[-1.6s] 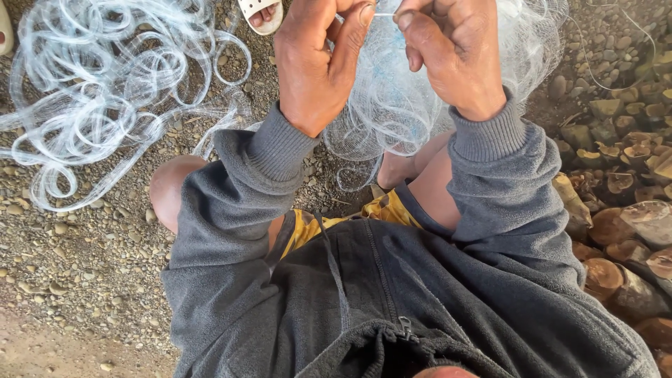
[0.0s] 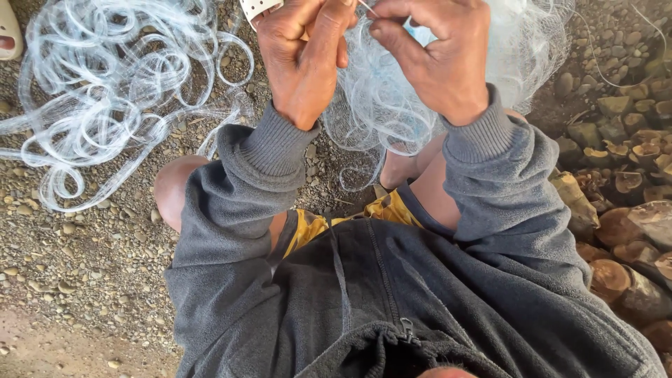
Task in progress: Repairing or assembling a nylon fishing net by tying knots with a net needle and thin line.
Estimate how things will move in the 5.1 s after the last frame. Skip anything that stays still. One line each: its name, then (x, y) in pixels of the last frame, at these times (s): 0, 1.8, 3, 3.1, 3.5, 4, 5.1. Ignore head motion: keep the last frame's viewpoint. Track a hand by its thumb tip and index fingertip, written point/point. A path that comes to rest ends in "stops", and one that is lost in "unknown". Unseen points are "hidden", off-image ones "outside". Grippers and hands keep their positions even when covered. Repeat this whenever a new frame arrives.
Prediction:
white nylon mesh fishing net: (404, 79) (417, 57) (426, 89) (429, 89) (440, 90) (449, 81) (444, 69)
thin white net needle: (368, 7) (439, 122) outside outside outside outside outside
left hand: outside/(361, 16) (98, 248)/(93, 217) (390, 85)/(388, 90) (380, 89)/(395, 69) (400, 36)/(398, 15) (355, 17)/(363, 22) (365, 50)/(362, 50)
right hand: (368, 18)/(375, 20) (453, 131)/(449, 141) (417, 5)/(409, 13) (428, 1)/(419, 10) outside outside/(408, 1) outside/(399, 8)

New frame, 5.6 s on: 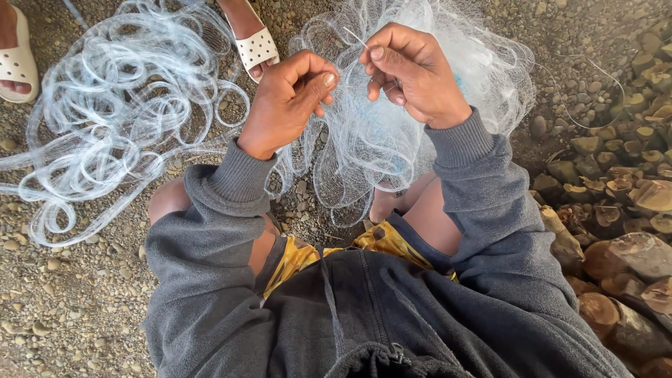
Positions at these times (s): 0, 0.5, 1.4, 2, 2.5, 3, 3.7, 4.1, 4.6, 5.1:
thin white net needle: (358, 39) (358, 41) (350, 56) (342, 65) (369, 61) (362, 29) hidden hidden hidden hidden
left hand: (334, 77)/(336, 82) (328, 78)/(335, 86) (337, 89)/(335, 92) (330, 75)/(329, 85) (336, 77)/(336, 82) (328, 72)/(329, 80) (320, 60)/(313, 79) (326, 62)/(321, 78) (337, 82)/(339, 61) (340, 72)/(345, 80)
right hand: (370, 51)/(366, 61) (370, 52)/(364, 63) (366, 67)/(360, 67) (353, 77)/(350, 74) (345, 74)/(348, 79) (382, 42)/(353, 52) (355, 72)/(352, 65) (351, 76)/(348, 63) (370, 47)/(363, 52) (378, 43)/(373, 50)

